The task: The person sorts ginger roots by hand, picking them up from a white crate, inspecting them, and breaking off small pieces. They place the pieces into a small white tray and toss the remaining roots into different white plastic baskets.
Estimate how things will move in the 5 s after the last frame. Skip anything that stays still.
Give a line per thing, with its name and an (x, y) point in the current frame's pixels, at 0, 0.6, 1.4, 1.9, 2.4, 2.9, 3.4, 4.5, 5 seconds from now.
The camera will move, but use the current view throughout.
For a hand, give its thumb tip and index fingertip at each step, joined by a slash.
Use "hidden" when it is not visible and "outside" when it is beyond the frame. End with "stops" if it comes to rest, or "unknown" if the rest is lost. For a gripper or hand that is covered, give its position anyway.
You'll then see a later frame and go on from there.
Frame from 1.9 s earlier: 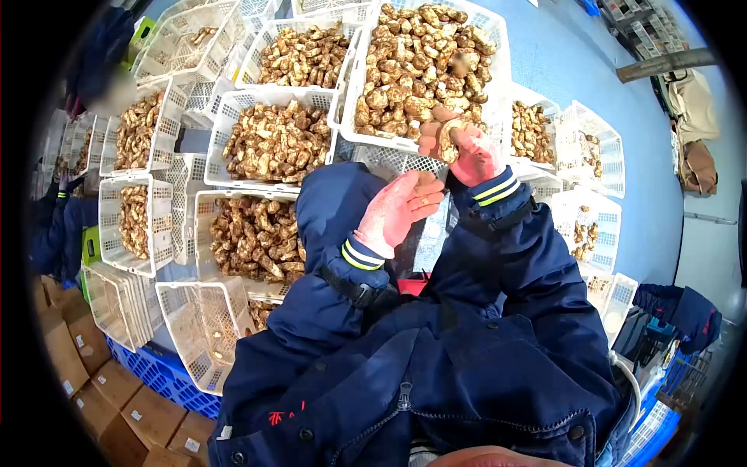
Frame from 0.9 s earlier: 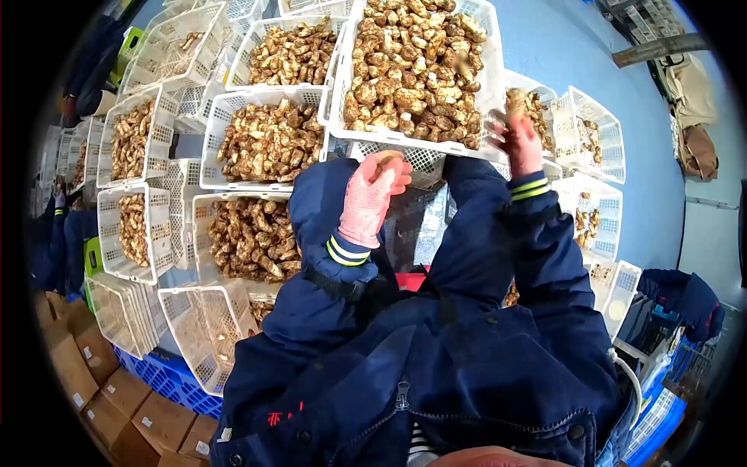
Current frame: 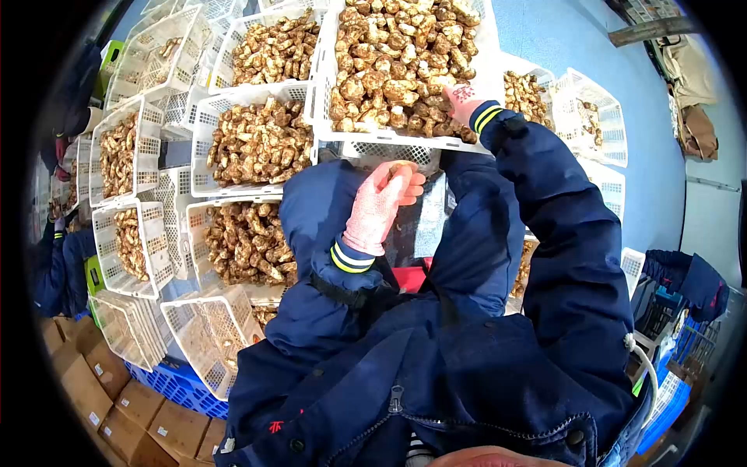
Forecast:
brown ginger root: hidden (477, 109) (542, 131) (541, 210) hidden hidden hidden hidden hidden
knobby brown ginger root: hidden hidden hidden hidden hidden (421, 131) (447, 152) hidden hidden
left hand: (405, 167)/(414, 166) (435, 179)/(441, 177) (436, 180)/(439, 178) (439, 183)/(447, 182) (422, 163)/(432, 162) (428, 147)/(434, 132) (449, 176)/(443, 156) (446, 177)/(448, 172) (437, 165)/(447, 162)
right hand: (451, 109)/(446, 89) (501, 113)/(476, 81) (551, 135)/(544, 114) (543, 200)/(547, 189) (467, 94)/(472, 89) (460, 161)/(458, 132) (461, 166)/(457, 127) (473, 114)/(469, 112) (480, 116)/(461, 106)

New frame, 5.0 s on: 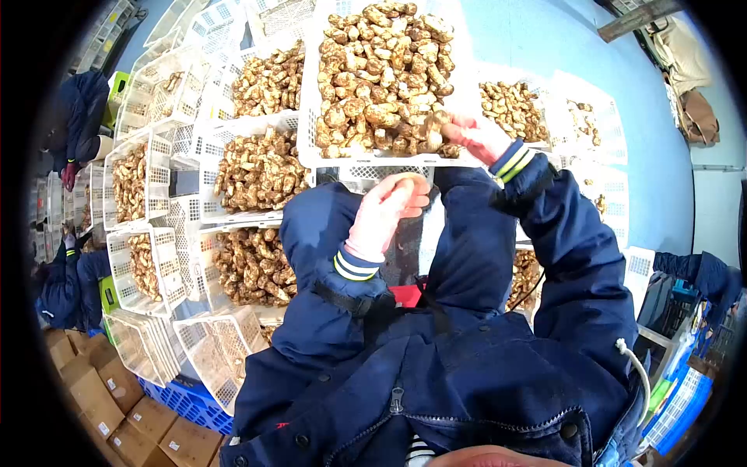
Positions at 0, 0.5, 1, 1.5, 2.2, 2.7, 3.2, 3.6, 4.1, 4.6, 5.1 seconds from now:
mottled brown ginger root: (433, 128) (402, 168) (406, 173) (413, 179) (423, 169) hidden hidden hidden hidden hidden hidden
pale ginger root: hidden hidden hidden hidden hidden hidden hidden hidden (382, 158) (319, 137) hidden
left hand: (408, 180)/(420, 177) (400, 183)/(417, 176) (381, 173)/(425, 186) (384, 177)/(417, 191) (402, 179)/(422, 188) (408, 184)/(426, 191) (398, 181)/(418, 187) (392, 180)/(413, 184) (379, 171)/(402, 164) (299, 127)/(326, 128) (309, 145)/(336, 138)
right hand: (449, 129)/(435, 122) (461, 145)/(439, 130) (441, 173)/(405, 144) (430, 190)/(404, 149) (451, 183)/(420, 142) (512, 146)/(519, 128) (438, 146)/(437, 129) (435, 132)/(439, 126) (422, 192)/(411, 166) (445, 102)/(440, 93) (405, 109)/(402, 99)

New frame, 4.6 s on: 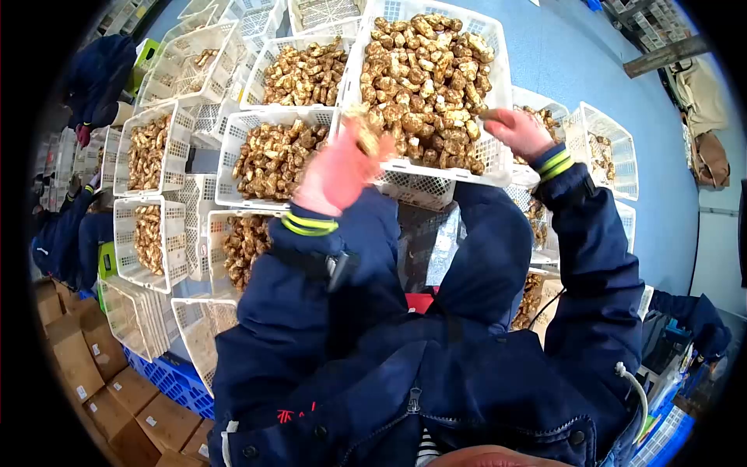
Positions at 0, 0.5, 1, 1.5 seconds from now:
small tan ginger root: hidden hidden (426, 140) (460, 183)
left hand: (348, 123)/(372, 128) (356, 142)/(381, 139) (417, 160)/(430, 154) (448, 192)/(467, 200)
right hand: (485, 122)/(481, 112) (441, 122)/(438, 112) (452, 130)/(425, 118) (479, 190)/(461, 152)

